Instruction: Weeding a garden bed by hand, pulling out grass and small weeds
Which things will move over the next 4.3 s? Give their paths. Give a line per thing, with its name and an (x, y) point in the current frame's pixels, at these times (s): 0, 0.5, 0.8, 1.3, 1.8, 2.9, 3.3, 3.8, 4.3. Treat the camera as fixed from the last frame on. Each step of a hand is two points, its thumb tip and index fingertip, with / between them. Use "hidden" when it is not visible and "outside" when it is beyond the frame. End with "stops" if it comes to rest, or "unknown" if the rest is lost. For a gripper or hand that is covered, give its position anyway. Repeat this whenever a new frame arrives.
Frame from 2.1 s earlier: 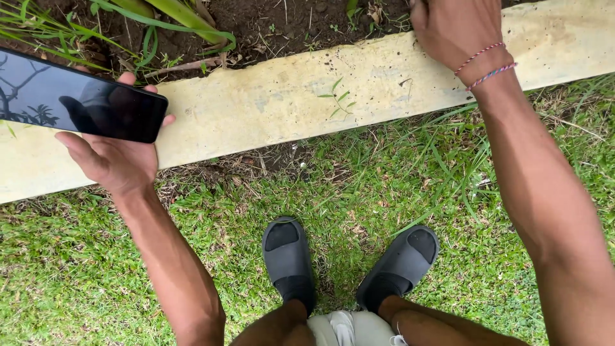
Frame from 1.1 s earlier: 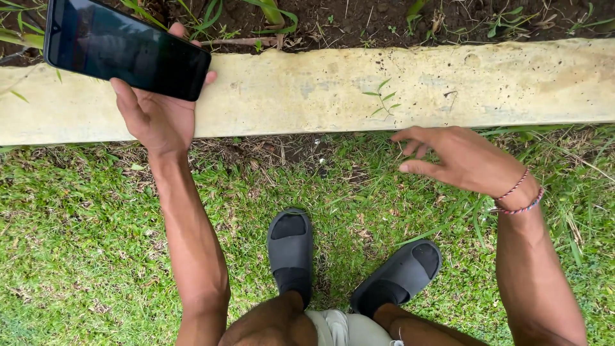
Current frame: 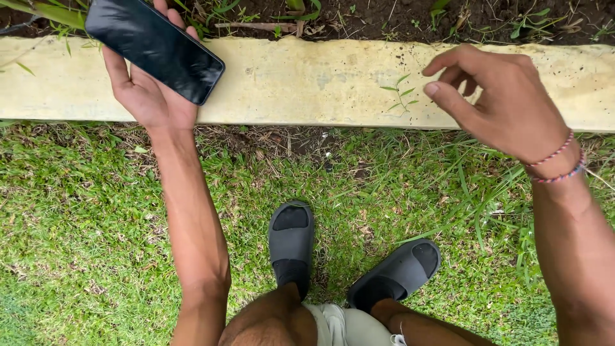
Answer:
black smartphone: (156, 48) (153, 50) (153, 47) (74, 37) (17, 21) (6, 70) stops
left hand: (105, 47)/(136, 4) (81, 51)/(139, 18) (80, 53)/(141, 17) outside outside outside outside outside outside

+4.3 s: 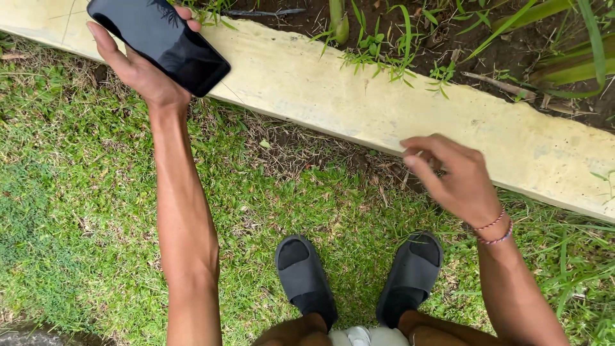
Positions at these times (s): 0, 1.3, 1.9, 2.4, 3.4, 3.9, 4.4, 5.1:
black smartphone: (159, 38) (156, 40) (154, 35) (161, 31) (167, 44) (173, 45) (175, 43) (170, 46)
bunch of long grass blades: (502, 29) (492, 25) (485, 21) (531, 40) (365, 30) (382, 15) (389, 19) (391, 27)
left hand: (94, 31)/outside (83, 38)/outside (81, 29)/outside (85, 23)/outside (125, 25)/(160, 3) (113, 35)/(144, 3) (113, 39)/(149, 10) (107, 41)/(133, 8)
right hand: (411, 159)/(407, 143) (476, 52)/(485, 32) (470, 39)/(459, 72) (504, 71)/(493, 98) (366, 30)/(374, 32) (396, 31)/(400, 50) (403, 39)/(407, 59) (402, 44)/(408, 61)

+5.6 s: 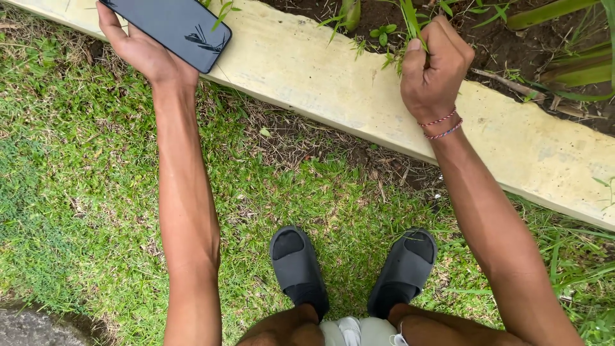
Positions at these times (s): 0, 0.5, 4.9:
left hand: (102, 15)/outside (98, 13)/outside (519, 212)/(551, 152)
right hand: (415, 41)/(419, 59) (417, 39)/(421, 57) (508, 193)/(516, 190)

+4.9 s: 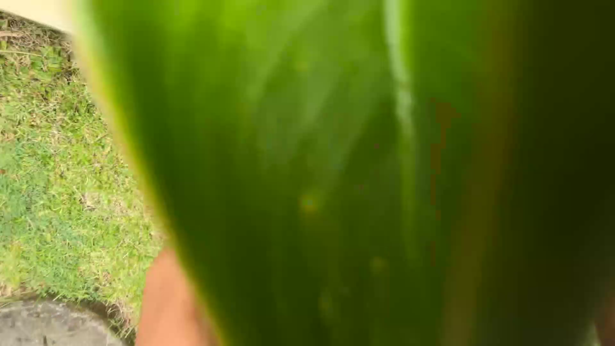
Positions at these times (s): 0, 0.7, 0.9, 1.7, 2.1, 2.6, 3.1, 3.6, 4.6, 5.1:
bunch of long grass blades: hidden (369, 84) (367, 79) (343, 39) (271, 73) (409, 55) (361, 47) (385, 18) (334, 47) (264, 50)
left hand: (364, 133)/(373, 80) (360, 120)/(356, 85) (342, 100)/(335, 102) (312, 92)/(281, 42) (235, 47)/(236, 18) (265, 67)/(272, 56) (269, 75)/(272, 63) (269, 79)/(273, 64) (271, 110)/(310, 92) (275, 67)/(292, 72)
right hand: (363, 125)/(369, 123) (399, 57)/(401, 52) (402, 78)/(404, 72) (388, 23)/(378, 35) (314, 104)/(308, 109) (405, 69)/(420, 62) (395, 32)/(386, 39) (387, 39)/(382, 51) (332, 92)/(314, 111) (335, 77)/(352, 81)

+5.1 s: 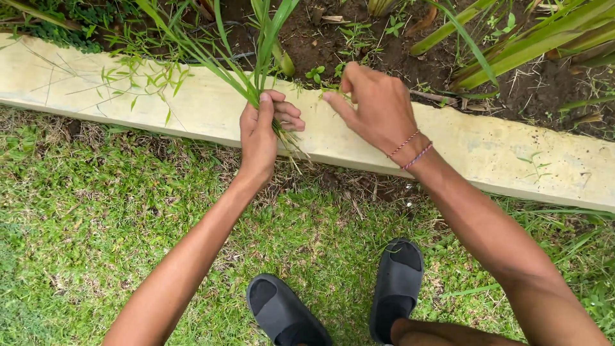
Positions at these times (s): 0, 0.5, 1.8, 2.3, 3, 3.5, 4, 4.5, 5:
bunch of long grass blades: (250, 82) (287, 64) (281, 77) (288, 96) (318, 119) (307, 214) (351, 225) stops
left hand: (264, 96)/(284, 97) (299, 93)/(315, 98) (301, 103)/(311, 103) (308, 119)/(321, 123) (339, 146)/(344, 156) (283, 206)/(286, 202) (404, 198)/(410, 179) (482, 93)/(485, 88) (498, 77)/(500, 77)
right hand: (331, 93)/(349, 93) (347, 72)/(363, 92) (362, 80)/(385, 98) (353, 95)/(363, 115) (427, 102)/(432, 105) (422, 94)/(431, 113) (552, 77)/(590, 70) (566, 85)/(576, 83) (553, 94)/(558, 80)

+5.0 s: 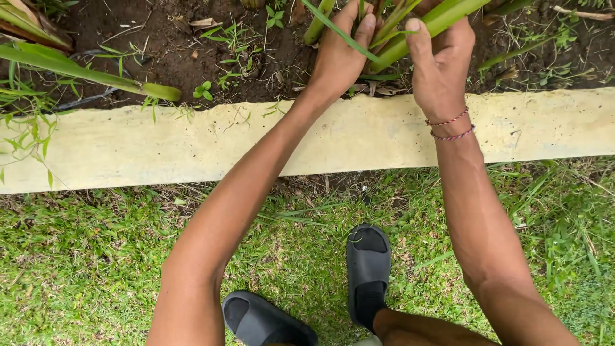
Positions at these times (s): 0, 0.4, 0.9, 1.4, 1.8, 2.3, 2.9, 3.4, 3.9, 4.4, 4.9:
left hand: (371, 19)/(375, 18) (354, 13)/(366, 21) (345, 20)/(358, 21) (304, 65)/(328, 75) (274, 82)/(281, 95) (215, 89)/(199, 62) (214, 72)/(197, 42) (229, 70)/(210, 51) (292, 18)/outside outside (269, 4)/outside
right hand: (413, 24)/(415, 7) (435, 5)/(419, 4) outside outside outside (318, 8)/outside outside outside outside outside (390, 10)/(367, 1)

